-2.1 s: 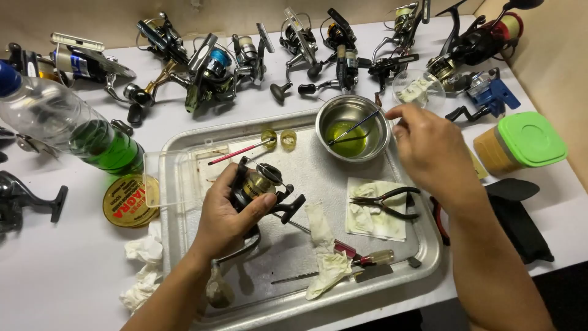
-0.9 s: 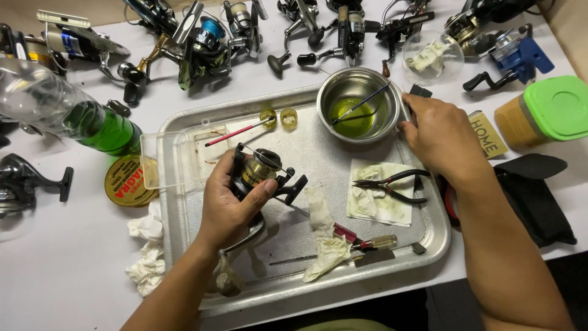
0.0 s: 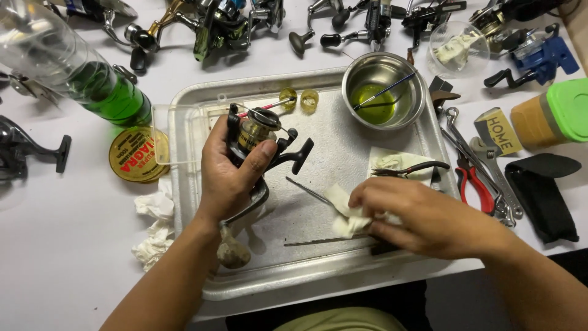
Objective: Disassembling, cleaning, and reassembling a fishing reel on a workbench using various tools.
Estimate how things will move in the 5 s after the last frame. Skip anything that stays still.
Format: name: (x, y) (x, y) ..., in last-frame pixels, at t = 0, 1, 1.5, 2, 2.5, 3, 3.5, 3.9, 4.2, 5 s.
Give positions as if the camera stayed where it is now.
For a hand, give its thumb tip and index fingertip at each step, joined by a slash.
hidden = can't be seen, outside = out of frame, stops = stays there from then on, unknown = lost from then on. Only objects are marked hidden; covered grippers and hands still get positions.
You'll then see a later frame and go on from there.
black and gold spinning reel: (256, 138) (253, 139) (274, 154) (300, 164) (364, 107) (344, 121) (338, 128) (325, 150) (316, 172) (347, 119)
stained strip of white tissue: (350, 214) (416, 227) (413, 235) stops
left hand: (272, 143)/(263, 123) (262, 138)/(262, 123) (255, 139)/(280, 125) (272, 150)/(298, 158) (297, 171)/(291, 160) (309, 200)/(303, 202) (321, 207)/(314, 212) (285, 233)/(295, 207) (305, 168)/(297, 144) (309, 230)/(309, 171)
right hand: (366, 227)/(358, 217) (423, 240)/(417, 232) (396, 194)/(378, 159) (372, 194)/(361, 211) (421, 136)/(403, 152) (399, 141)/(384, 156) (397, 140)/(383, 156) (380, 158)/(370, 178) (370, 173)/(365, 193) (400, 131)/(389, 155)

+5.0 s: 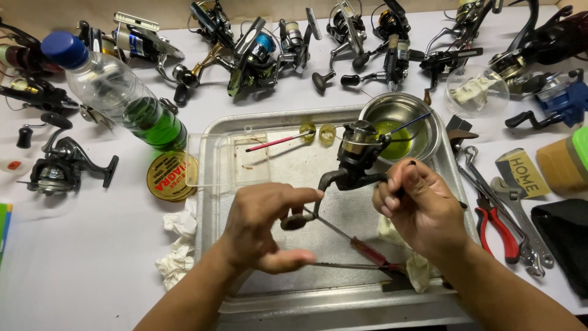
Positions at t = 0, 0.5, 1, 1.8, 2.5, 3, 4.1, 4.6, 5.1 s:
black and gold spinning reel: (356, 156) (354, 157) (340, 172) (341, 179) (337, 195) (332, 207) (460, 150) outside outside
left hand: (314, 258)/(319, 202) (331, 231)/(321, 231) (332, 249)/(339, 250) (287, 175)/(283, 181) (275, 172)/(282, 168) (317, 197)/(310, 194) (283, 172)/(279, 166) (284, 176)/(281, 170) (288, 177)/(285, 174)
right hand: (409, 170)/(398, 191) (406, 187)/(390, 201) (380, 210)/(371, 224) (364, 217)/(360, 245) (384, 215)/(384, 239) (365, 223)/(375, 243) (554, 182)/(530, 198) outside outside

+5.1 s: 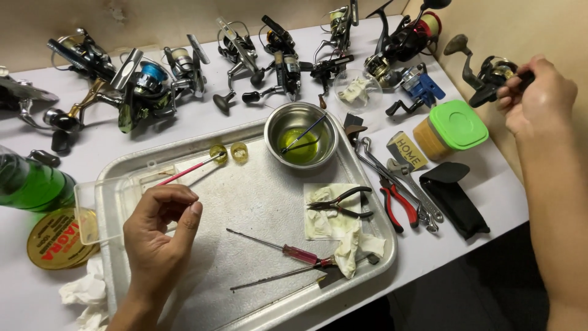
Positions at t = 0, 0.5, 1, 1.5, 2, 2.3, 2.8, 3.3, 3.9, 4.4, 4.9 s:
black and gold spinning reel: (493, 79) (460, 87) (460, 98) (458, 100) (441, 103) stops
red-handled screwdriver: (287, 249) (287, 249) (287, 249) (287, 249) (287, 249) (287, 249) (287, 249) (286, 250) (278, 257) (283, 280) (289, 275)
long screwdriver with translucent handle: (300, 270) (300, 270) (300, 270) (300, 270) (300, 270) (300, 270) (300, 270) (300, 270) (300, 270) (287, 294) (298, 288)
left hand: (197, 205)/(193, 202) (197, 205)/(194, 202) (199, 205)/(196, 203) (199, 205)/(195, 203) (202, 210)/(200, 209) stops
right hand: (525, 67)/(525, 74) (493, 72)/(488, 77) (491, 79)/(481, 87) (486, 85)/(489, 108) (508, 65)/(517, 72) (466, 104)/(473, 103) (360, 216)/(364, 203) (300, 284)/(303, 268) (295, 261)/(286, 258) (288, 270)/(294, 273) (294, 266)/(298, 252)

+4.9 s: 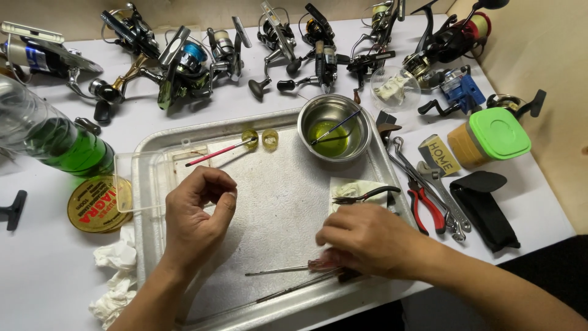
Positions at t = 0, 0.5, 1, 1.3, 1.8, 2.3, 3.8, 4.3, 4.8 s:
blue spinning reel: (461, 91) (461, 91) (468, 83) (510, 37) (296, 157) (246, 190) (244, 200) stops
left hand: (230, 194)/(234, 192) (215, 208)/(231, 210) (218, 207)/(234, 208) (219, 207)/(234, 210) (255, 210)/(261, 168) (262, 207)/(251, 170) (265, 216)/(251, 186) stops
right hand: (319, 257)/(324, 243) (467, 66)/(482, 54) (486, 73)/(491, 76) (544, 53)/(542, 53) (355, 168)/(344, 166) (285, 170)/(280, 151) (281, 176)/(280, 178) (282, 183)/(281, 187) (268, 186)/(263, 176)

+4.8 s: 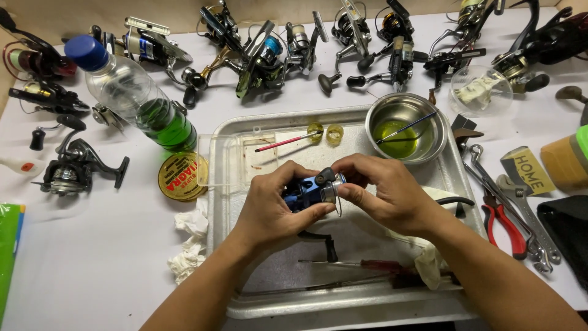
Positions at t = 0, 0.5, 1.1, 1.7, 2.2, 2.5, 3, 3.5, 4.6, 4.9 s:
left hand: (329, 210)/(317, 178) (322, 193)/(310, 179) (323, 194)/(312, 184) (318, 190)/(310, 184) (319, 192)/(308, 183) (316, 192)/(304, 184) (324, 201)/(307, 177) (323, 201)/(303, 178) (328, 201)/(309, 184) (322, 204)/(302, 181)
right hand: (336, 181)/(330, 170) (339, 192)/(333, 164) (333, 204)/(331, 174) (334, 208)/(332, 170) (344, 182)/(341, 177) (345, 180)/(339, 181) (346, 177)/(345, 194) (347, 178)/(343, 182) (346, 175)/(350, 196) (343, 179)/(333, 181)

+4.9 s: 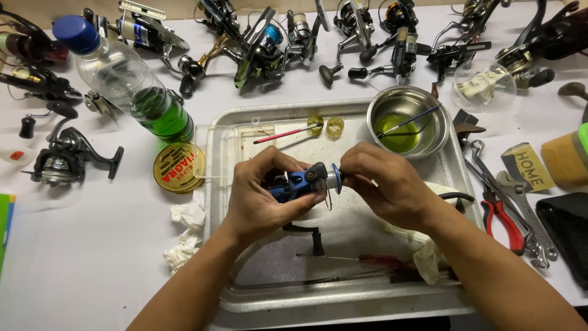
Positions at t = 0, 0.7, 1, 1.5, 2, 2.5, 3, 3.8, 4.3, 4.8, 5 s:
right hand: (345, 173)/(334, 174) (344, 177)/(334, 174) (348, 166)/(344, 177) (346, 174)/(345, 173) (341, 180)/(332, 177) (344, 178)/(352, 195) (348, 170)/(341, 175) (347, 166)/(342, 176) (342, 179)/(330, 176) (342, 167)/(345, 193) (344, 173)/(341, 181)

